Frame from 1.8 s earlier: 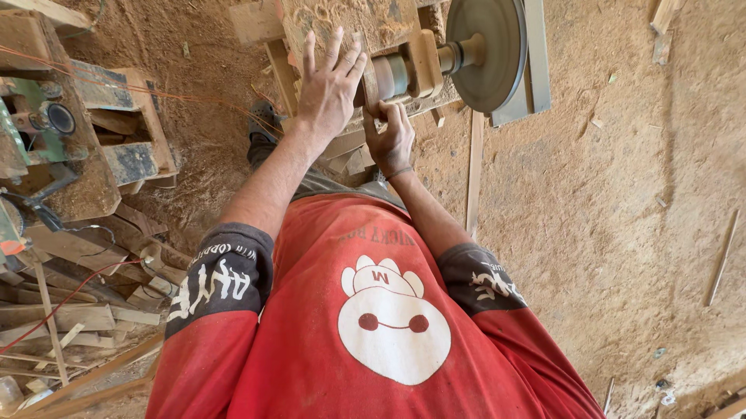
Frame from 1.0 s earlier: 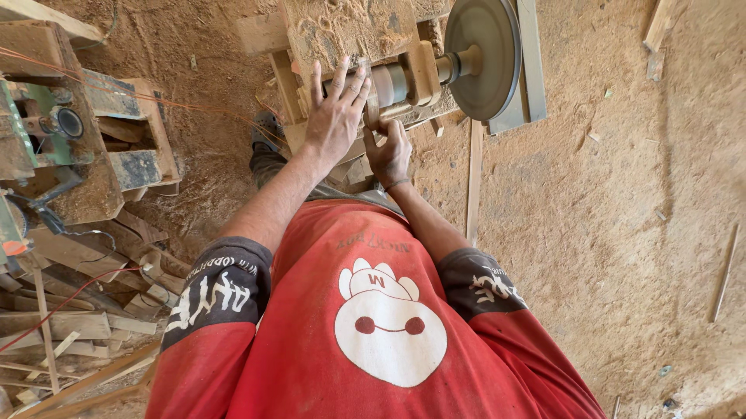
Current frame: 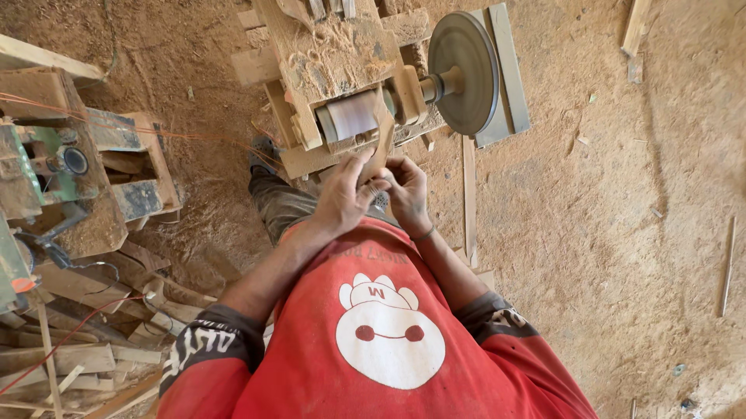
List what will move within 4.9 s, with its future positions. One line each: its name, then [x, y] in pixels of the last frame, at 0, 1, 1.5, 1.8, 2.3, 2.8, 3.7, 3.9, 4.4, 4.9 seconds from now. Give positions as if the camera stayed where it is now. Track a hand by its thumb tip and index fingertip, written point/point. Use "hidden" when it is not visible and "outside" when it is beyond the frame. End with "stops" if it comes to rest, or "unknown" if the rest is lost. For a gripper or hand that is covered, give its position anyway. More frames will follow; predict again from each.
curved wooden piece: [381, 142] [362, 104] [361, 116] [363, 118] [361, 121] [364, 129] [360, 117] [360, 118] [361, 122] [362, 125]
left hand: [386, 184]/[372, 149] [333, 106]/[354, 79] [341, 109]/[354, 85] [342, 110]/[355, 91] [345, 116]/[357, 97] [342, 128]/[355, 111] [342, 109]/[355, 88] [343, 110]/[355, 90] [346, 119]/[357, 99] [341, 130]/[356, 109]
right hand: [384, 169]/[382, 164] [363, 133]/[372, 110] [359, 138]/[363, 119] [362, 139]/[365, 122] [362, 145]/[366, 126] [365, 157]/[368, 136] [358, 140]/[361, 121] [358, 142]/[361, 123] [359, 144]/[363, 127] [356, 145]/[362, 130]

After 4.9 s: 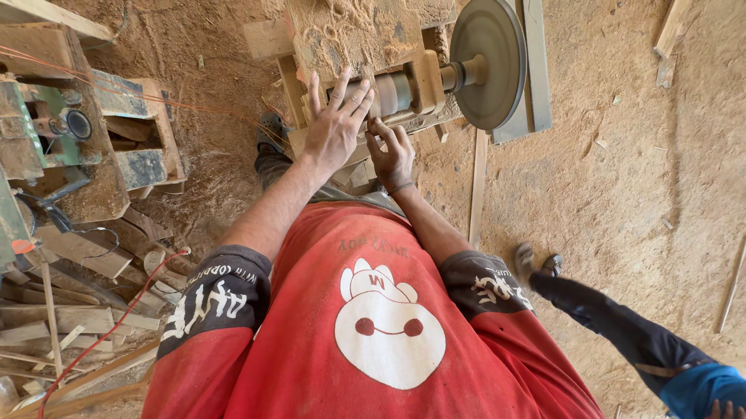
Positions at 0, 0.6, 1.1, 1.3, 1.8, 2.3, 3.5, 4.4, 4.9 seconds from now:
curved wooden piece: [374, 109] [390, 141] [394, 157] [386, 157] [379, 105] [374, 102] [378, 130] [383, 141] [381, 131]
left hand: [353, 114]/[370, 92] [366, 153]/[365, 124] [386, 151]/[383, 122] [380, 148]/[382, 125] [348, 97]/[362, 77] [349, 100]/[369, 76] [363, 131]/[373, 113] [378, 134]/[375, 122] [377, 127]/[366, 111]
right hand: [367, 130]/[374, 115] [387, 168]/[399, 142] [413, 173]/[392, 152] [406, 178]/[388, 155] [380, 132]/[390, 106] [371, 124]/[378, 102] [381, 158]/[386, 136] [395, 180]/[394, 150] [384, 168]/[388, 149]

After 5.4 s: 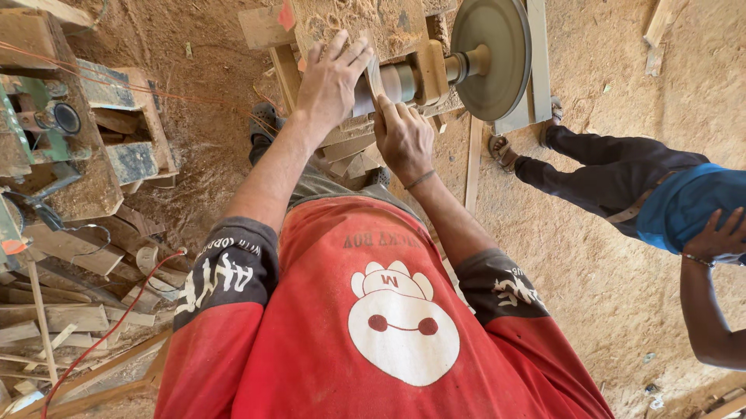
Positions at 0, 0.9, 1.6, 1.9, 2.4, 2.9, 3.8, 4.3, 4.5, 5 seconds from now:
curved wooden piece: [375, 86] [382, 104] [383, 125] [383, 129] [384, 134] [382, 117] [383, 131] [384, 134] [384, 142] [393, 133]
left hand: [342, 72]/[369, 46] [362, 83]/[375, 70] [363, 107]/[374, 97] [364, 117]/[375, 104] [364, 128]/[377, 110] [372, 101]/[374, 90] [368, 131]/[374, 108] [367, 134]/[377, 111] [366, 144]/[380, 118] [370, 104]/[380, 105]
right hand: [376, 113]/[380, 98] [383, 132]/[384, 115] [386, 154]/[386, 141] [385, 158]/[384, 140] [384, 159]/[384, 141] [387, 147]/[386, 135] [386, 161]/[384, 142] [382, 160]/[383, 140] [387, 168]/[386, 149] [435, 139]/[418, 140]

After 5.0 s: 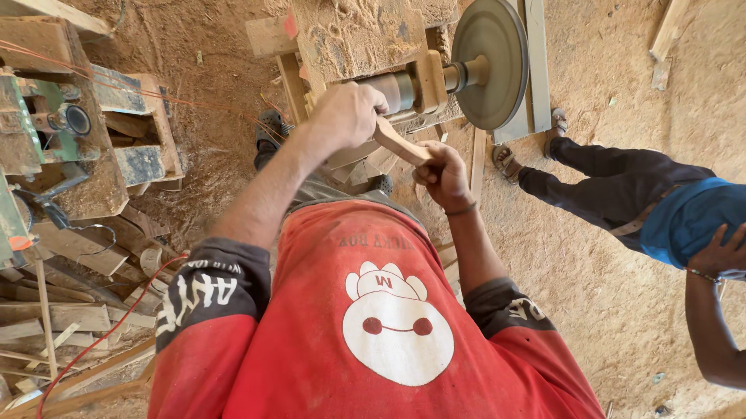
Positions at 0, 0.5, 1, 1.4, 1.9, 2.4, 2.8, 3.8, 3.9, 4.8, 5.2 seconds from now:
curved wooden piece: [394, 141] [384, 123] [381, 114] [383, 115] [383, 130] [384, 135] [384, 142] [382, 132] [381, 123] [378, 139] [377, 142]
left hand: [371, 112]/[382, 113] [371, 102]/[374, 101] [357, 101]/[376, 80] [361, 103]/[380, 84] [359, 121]/[377, 104] [363, 126]/[379, 110] [358, 139]/[380, 116] [365, 122]/[374, 107] [360, 117]/[373, 101] [358, 136]/[375, 115] [357, 137]/[373, 119]
right hand: [435, 148]/[419, 148] [411, 145]/[404, 138] [383, 141]/[383, 121] [385, 145]/[385, 125] [386, 159]/[385, 142] [386, 164]/[385, 145] [383, 167]/[383, 147] [385, 161]/[385, 141] [384, 154]/[383, 141] [378, 169]/[377, 145] [377, 171]/[377, 148]

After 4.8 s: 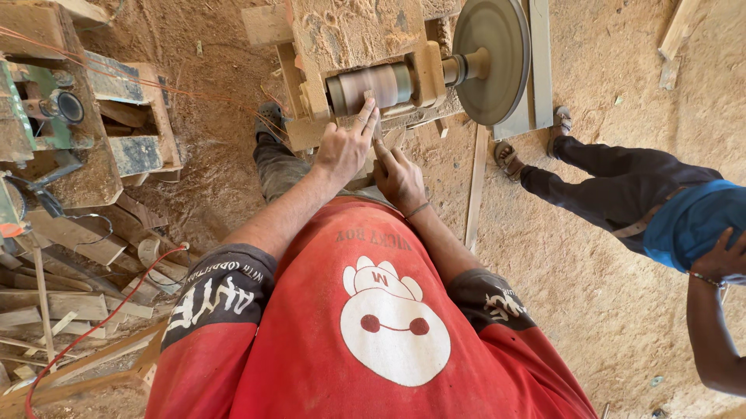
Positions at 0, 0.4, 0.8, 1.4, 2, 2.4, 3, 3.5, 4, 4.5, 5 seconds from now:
curved wooden piece: [377, 133] [376, 137] [381, 124] [380, 130] [377, 135] [380, 140] [386, 110] [380, 104] [379, 101] [380, 99] [381, 106]
left hand: [357, 130]/[374, 109] [356, 131]/[373, 113] [358, 119]/[373, 94] [360, 129]/[376, 106] [360, 143]/[373, 113] [361, 146]/[362, 117] [343, 102]/[341, 74] [353, 91]/[373, 72] [354, 89]/[374, 67] [357, 86]/[374, 64] [356, 90]/[375, 71]
right hand: [376, 163]/[376, 139] [375, 166]/[376, 142] [382, 152]/[382, 137] [381, 161]/[378, 139] [375, 167]/[375, 141] [389, 178]/[390, 158] [416, 140]/[399, 133] [383, 130]/[386, 121] [381, 138]/[382, 113] [382, 130]/[384, 111] [383, 136]/[384, 122]

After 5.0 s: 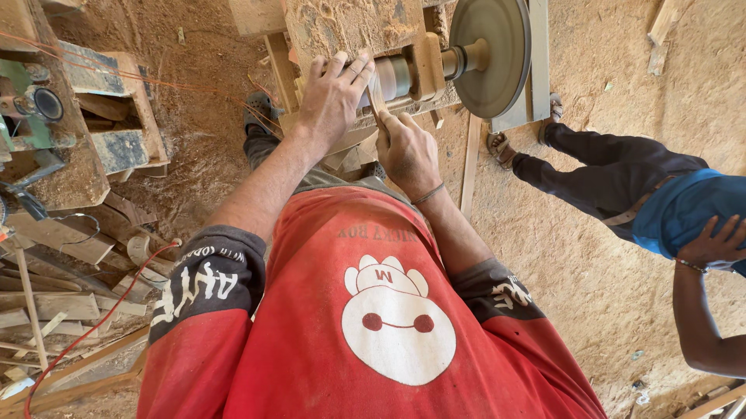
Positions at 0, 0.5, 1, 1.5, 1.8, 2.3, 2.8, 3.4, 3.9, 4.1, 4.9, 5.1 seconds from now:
curved wooden piece: [377, 98] [379, 104] [378, 110] [378, 119] [378, 123] [378, 122] [377, 123] [378, 126] [385, 131] [391, 133] [390, 112] [378, 111]
left hand: [350, 82]/[369, 62] [353, 88]/[369, 70] [353, 93]/[369, 74] [354, 105]/[368, 84] [357, 113]/[370, 91] [355, 114]/[371, 92] [355, 116]/[370, 94] [358, 118]/[368, 93] [360, 150]/[373, 120] [347, 143]/[341, 110] [374, 119]/[376, 104] [360, 109]/[358, 82]
right hand: [380, 129]/[380, 115] [383, 135]/[380, 122] [382, 140]/[380, 129] [380, 148]/[380, 132] [381, 155]/[380, 133] [380, 154]/[379, 133] [379, 154]/[377, 134] [374, 152]/[375, 131] [384, 168]/[387, 146] [417, 168]/[403, 155] [418, 146]/[405, 144] [401, 146]/[400, 133]

